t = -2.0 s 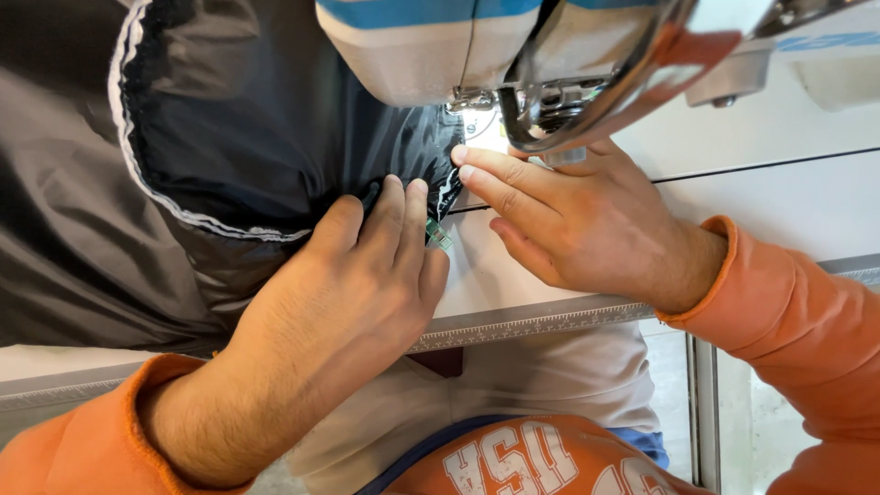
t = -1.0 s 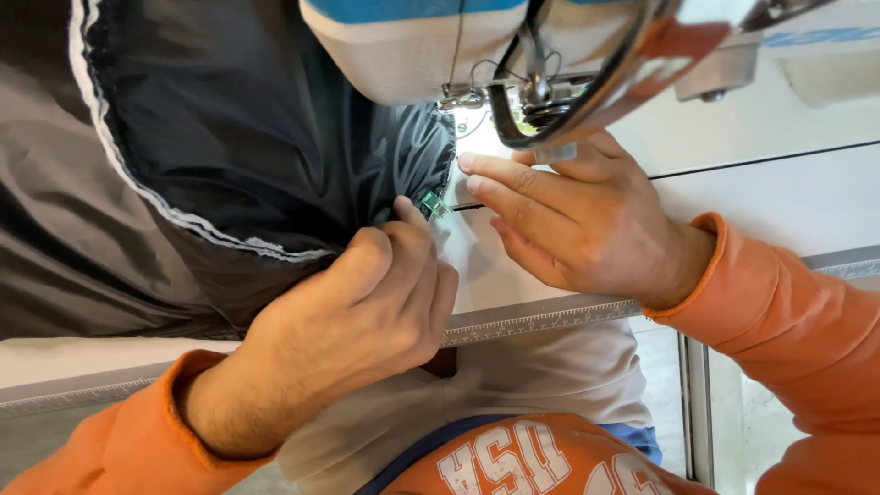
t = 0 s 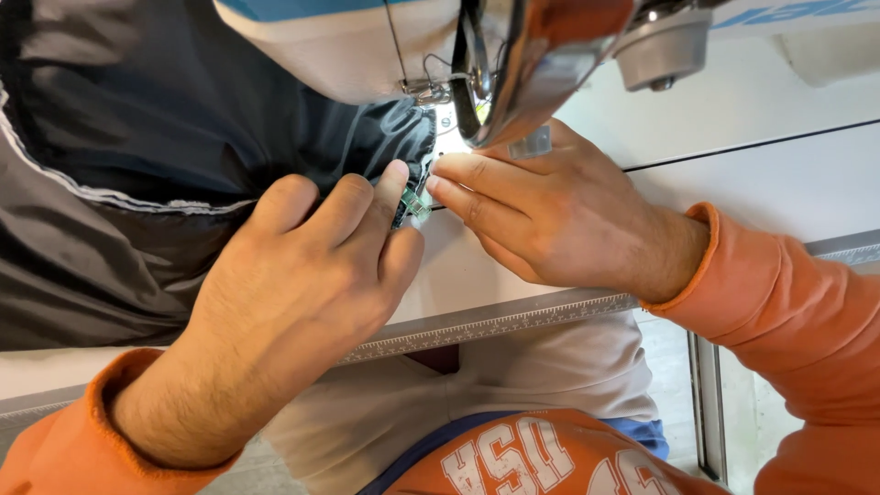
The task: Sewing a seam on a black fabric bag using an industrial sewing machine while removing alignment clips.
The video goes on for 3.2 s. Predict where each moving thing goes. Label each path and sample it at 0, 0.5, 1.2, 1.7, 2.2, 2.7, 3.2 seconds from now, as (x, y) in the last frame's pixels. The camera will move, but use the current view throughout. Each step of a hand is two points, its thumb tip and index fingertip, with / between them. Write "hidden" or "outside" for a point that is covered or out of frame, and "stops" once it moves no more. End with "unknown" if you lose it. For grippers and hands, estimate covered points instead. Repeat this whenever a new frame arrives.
left hand: (388, 204)/(370, 253) (369, 205)/(355, 254) (381, 206)/(354, 256) (396, 221)/(376, 261) (392, 234)/(377, 273) (389, 222)/(378, 269) (402, 210)/(395, 263)
right hand: (465, 199)/(431, 177) (460, 188)/(431, 175) (463, 198)/(427, 174) (463, 208)/(440, 180) (465, 201)/(436, 172) (466, 198)/(433, 161) (467, 180)/(443, 144)

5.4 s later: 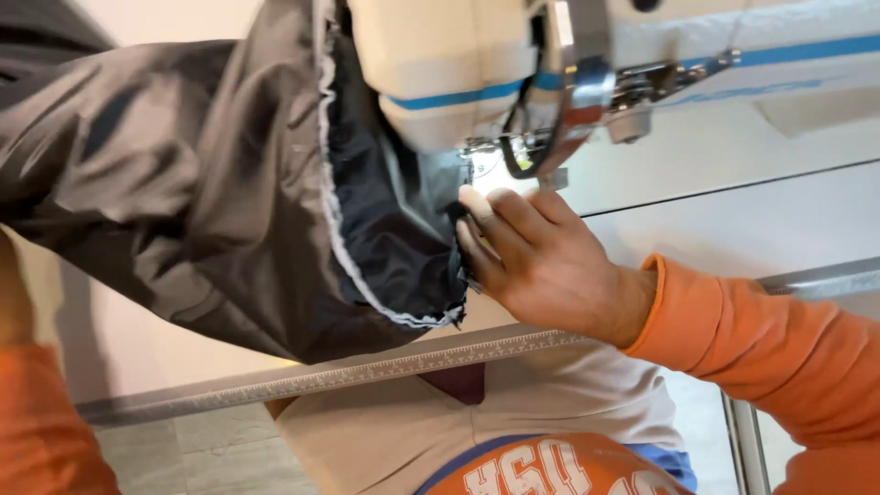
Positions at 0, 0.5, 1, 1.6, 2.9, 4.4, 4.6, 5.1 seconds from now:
black fabric bag: (247, 193) (247, 173) (262, 198) (265, 201) (270, 217) (268, 200) (265, 200) (248, 205)
green sewing clip: (455, 240) (455, 240) (455, 240) (455, 240) (460, 197) hidden hidden hidden
left hand: (34, 339)/(51, 332) (411, 305)/(469, 267) (427, 274)/(436, 228) (443, 289)/(407, 255) (434, 255)/(432, 245) (444, 260)/(412, 241) (440, 257)/(414, 237) (438, 268)/(410, 223)
right hand: (465, 254)/(469, 228) (468, 252)/(468, 228) (475, 252)/(471, 229) (476, 249)/(465, 206) (484, 231)/(478, 195) (509, 213)/(512, 191) (490, 224)/(478, 205) (483, 228)/(464, 197)

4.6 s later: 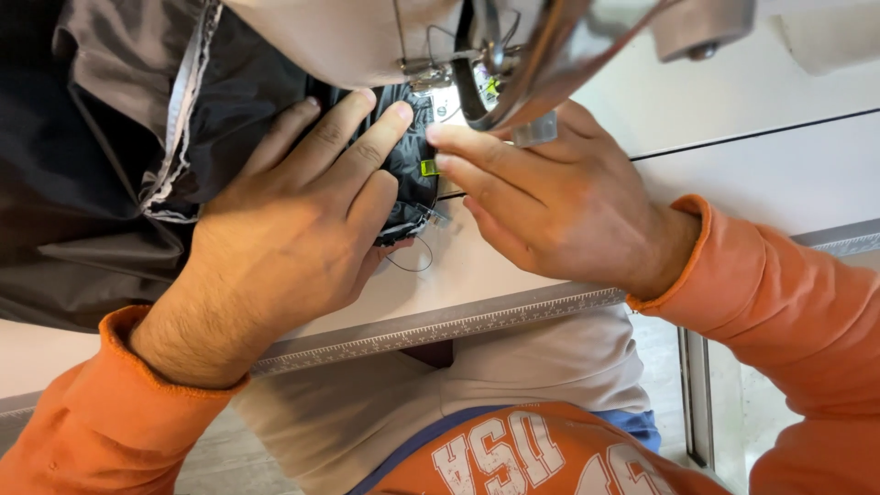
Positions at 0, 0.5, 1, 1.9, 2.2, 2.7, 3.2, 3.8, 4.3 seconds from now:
black fabric bag: (144, 151) (127, 158) (149, 150) (143, 149) (153, 139) (147, 124) (139, 159) (171, 103) (171, 151)
yellow sewing clip: (430, 166) (430, 166) (430, 166) (423, 114) hidden hidden hidden hidden (579, 62)
left hand: (401, 221)/(366, 197) (399, 234)/(361, 179) (382, 203)/(368, 213) (391, 175)/(373, 196) (392, 174)/(373, 201) (390, 173)/(373, 191) (378, 154)/(368, 180) (344, 169)/(338, 162) (385, 343)/(368, 283)
right hand: (463, 180)/(447, 154) (454, 184)/(429, 144) (497, 153)/(481, 124) (475, 164)/(456, 141) (508, 144)/(522, 135) (484, 176)/(444, 152) (467, 167)/(433, 131) (479, 163)/(473, 143) (448, 198)/(441, 186)

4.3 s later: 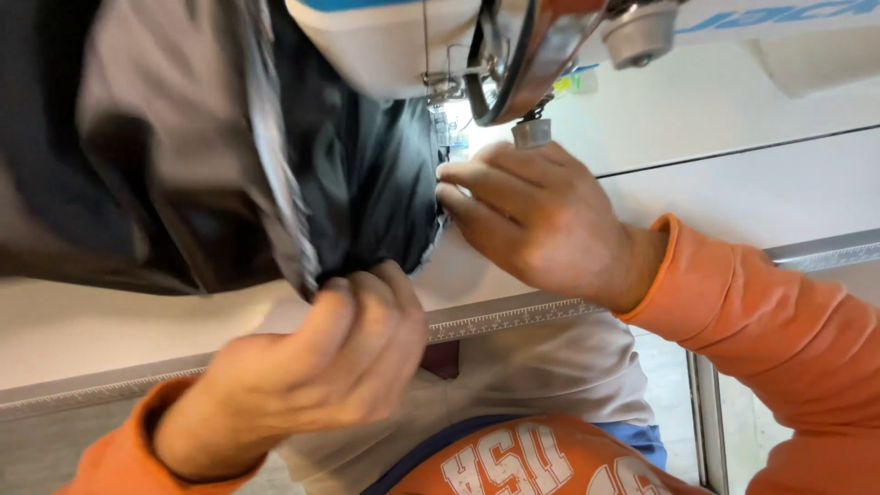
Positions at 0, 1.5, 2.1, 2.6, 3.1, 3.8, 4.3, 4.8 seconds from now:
black fabric bag: (220, 151) (227, 152) (228, 156) (216, 149) (211, 133) (153, 132) (54, 122) (187, 156)
blue sewing clip: (457, 142) (456, 130) hidden hidden hidden hidden (484, 115) (484, 115)
left hand: (392, 321)/(378, 272) (408, 200)/(390, 208) (414, 203)/(387, 201) (412, 183)/(389, 183) (404, 180)/(392, 171) (95, 241)/outside outside (221, 294)/(303, 365)
right hand: (451, 200)/(445, 190) (481, 165)/(469, 142) (458, 198)/(447, 173) (458, 182)/(444, 150) (460, 182)/(457, 168) (456, 157)/(451, 162) (442, 190)/(434, 181) (453, 228)/(435, 204)

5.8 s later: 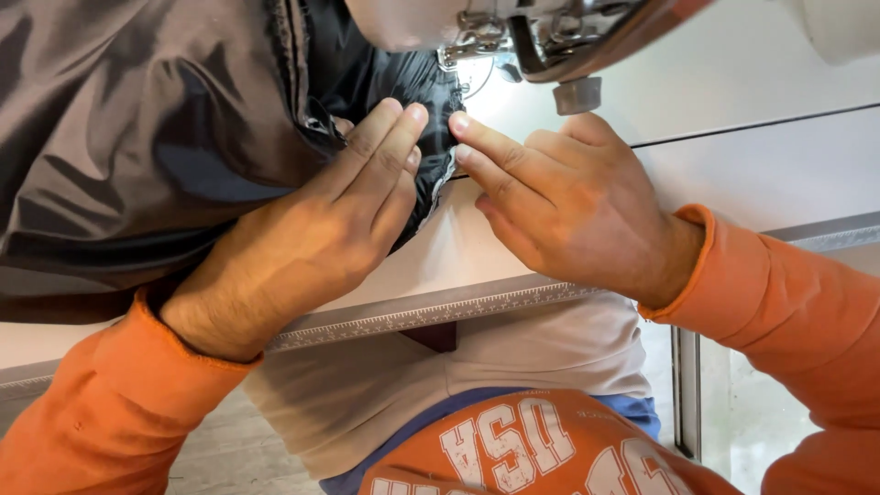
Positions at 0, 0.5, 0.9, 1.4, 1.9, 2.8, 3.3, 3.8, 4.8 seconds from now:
black fabric bag: (199, 144) (206, 145) (201, 146) (182, 151) (186, 157) (152, 158) (170, 151) (166, 139) (162, 144)
left hand: (391, 186)/(407, 150) (388, 197)/(430, 130) (389, 187)/(421, 119) (390, 177)/(419, 107) (378, 162)/(404, 99) (379, 147)/(399, 95) (391, 133)/(413, 80) (371, 121)/(407, 60) (379, 125)/(407, 71)
right hand: (477, 183)/(466, 151) (468, 194)/(464, 147) (471, 182)/(462, 133) (462, 185)/(456, 132) (448, 181)/(442, 121) (469, 183)/(474, 134) (515, 164)/(525, 95) (513, 159)/(526, 89) (505, 160)/(522, 90)

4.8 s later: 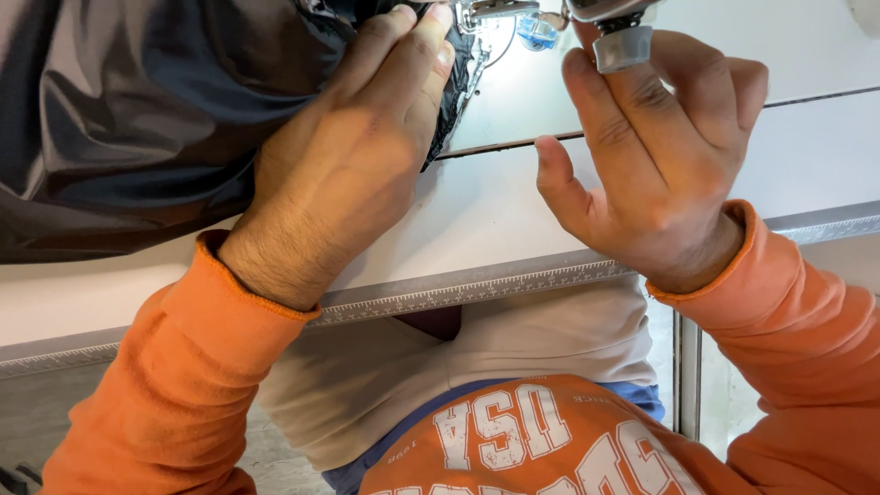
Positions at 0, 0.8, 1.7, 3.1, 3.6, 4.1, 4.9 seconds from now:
black fabric bag: (179, 110) (186, 110) (195, 103) (61, 57) (4, 16) outside (100, 428)
left hand: (410, 95)/(443, 36) (415, 84)/(450, 19) (422, 72)/(445, 23) (394, 89)/outside (398, 99)/(456, 4) (381, 202)/(400, 136) (204, 480)/(217, 396)
right hand: (550, 135)/(571, 58) (554, 131)/(576, 67) (545, 140)/(575, 63) outside unknown

